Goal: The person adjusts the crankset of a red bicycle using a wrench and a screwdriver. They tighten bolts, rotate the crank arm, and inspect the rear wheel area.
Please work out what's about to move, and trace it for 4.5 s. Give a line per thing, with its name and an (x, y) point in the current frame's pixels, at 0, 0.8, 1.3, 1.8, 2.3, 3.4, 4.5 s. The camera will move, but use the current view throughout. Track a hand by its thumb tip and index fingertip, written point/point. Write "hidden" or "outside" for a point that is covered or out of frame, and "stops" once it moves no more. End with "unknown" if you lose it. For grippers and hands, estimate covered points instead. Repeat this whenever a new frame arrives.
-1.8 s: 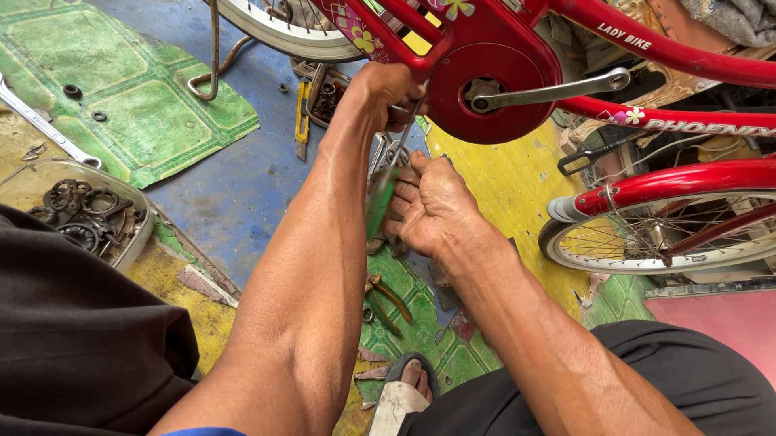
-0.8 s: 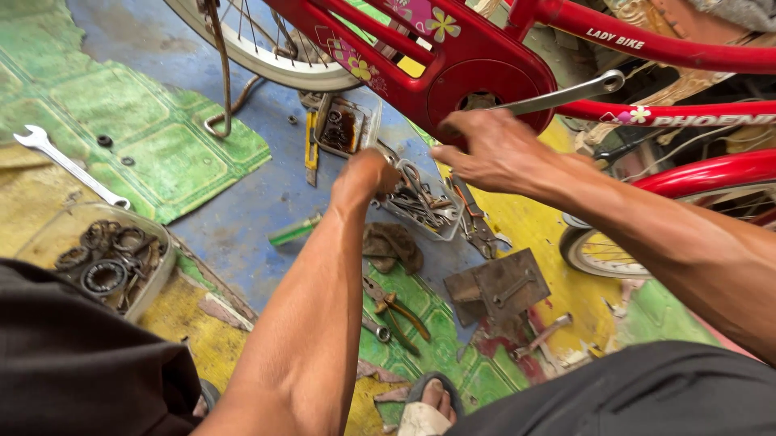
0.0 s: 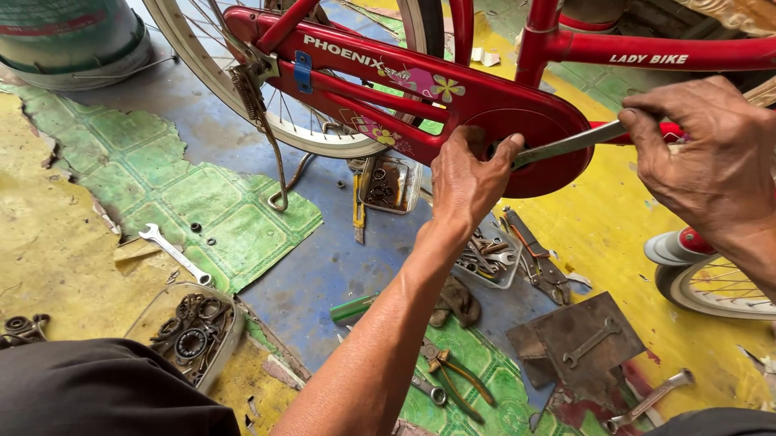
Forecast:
metal bicycle crank arm: (572, 142) (530, 195) (480, 165) (554, 103) (579, 179) (559, 138) (467, 160)
left hand: (521, 136)/(478, 133) (499, 144)/(460, 131) (436, 123)/(412, 106) (410, 83)/(399, 78) (432, 110)/(428, 109) (419, 88)/(415, 82) (386, 79)/(383, 74)
right hand: (630, 112)/(639, 106) (548, 242)/(550, 228) (415, 212)/(414, 201) (583, 74)/(576, 81) (600, 232)/(650, 200) (687, 104)/(666, 78) (421, 172)/(405, 167)

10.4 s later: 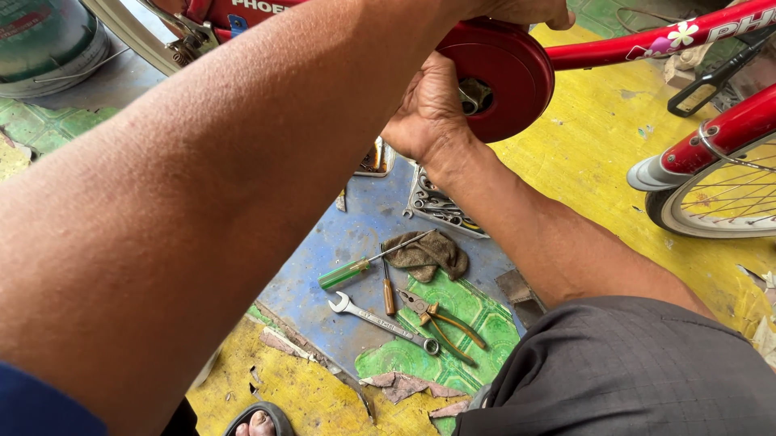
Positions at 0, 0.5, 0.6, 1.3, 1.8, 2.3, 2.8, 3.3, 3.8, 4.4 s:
metal bicycle crank arm: (466, 97) (443, 53) (463, 47) (472, 30) (522, 107) (507, 153) (466, 165) (465, 136) (456, 139) hidden
right hand: (402, 45)/(374, 44) (438, 17)/(417, 26) (461, 8)/(445, 21) (457, 12)/(456, 24) (581, 85)/(580, 109) (552, 167)/(544, 172) (473, 187)/(466, 191) (395, 172)/(393, 170) (378, 105)/(359, 119) (432, 47)/(413, 56)

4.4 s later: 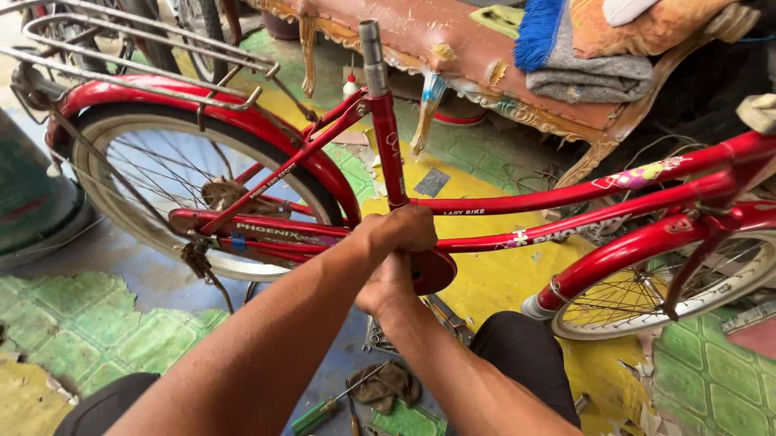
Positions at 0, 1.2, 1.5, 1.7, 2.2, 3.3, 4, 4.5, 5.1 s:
metal bicycle crank arm: hidden (436, 269) (447, 286) (447, 298) (403, 298) (432, 267) (418, 299) (367, 278) (431, 270)
left hand: (427, 238)/(420, 237) (406, 29)/(399, 42) (416, 16)/(411, 35) (414, 19)/(407, 44) unknown
right hand: (378, 227)/(365, 235) (467, 244)/(470, 244) (495, 271)/(493, 275) (488, 296)/(482, 298) (399, 316)/(392, 321) (472, 231)/(467, 251) (429, 312)/(426, 319) (330, 293)/(326, 280) (458, 257)/(455, 242)

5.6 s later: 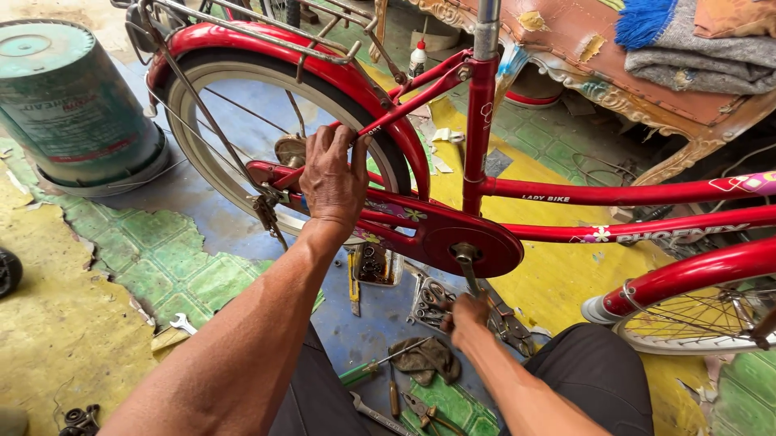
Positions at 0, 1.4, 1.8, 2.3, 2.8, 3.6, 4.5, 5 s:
metal bicycle crank arm: (470, 279) (463, 230) (463, 228) (508, 265) (477, 278) (427, 240) (492, 279) (439, 271)
right hand: (460, 300)/(479, 291) (528, 163)/(511, 164) (486, 168)/(457, 178) (550, 249)/(553, 247) (471, 306)/(499, 284) (402, 235)/(391, 222) (520, 295)/(523, 283) (414, 284)/(412, 285)

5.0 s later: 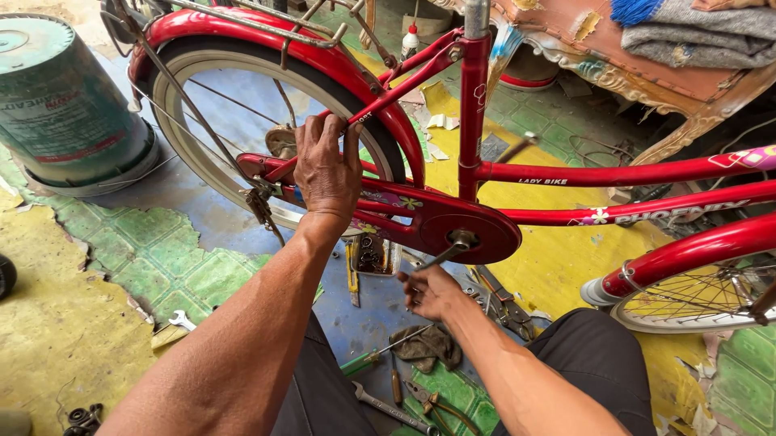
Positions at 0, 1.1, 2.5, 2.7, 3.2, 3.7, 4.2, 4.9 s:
metal bicycle crank arm: (438, 259) (507, 249) stops
right hand: (413, 273)/(411, 274) (546, 246)/(535, 235) (489, 122)/(506, 168) (488, 124)/(507, 168) (490, 125)/(509, 165) (492, 127)/(512, 159) (492, 126)/(513, 152) (491, 126)/(510, 163)

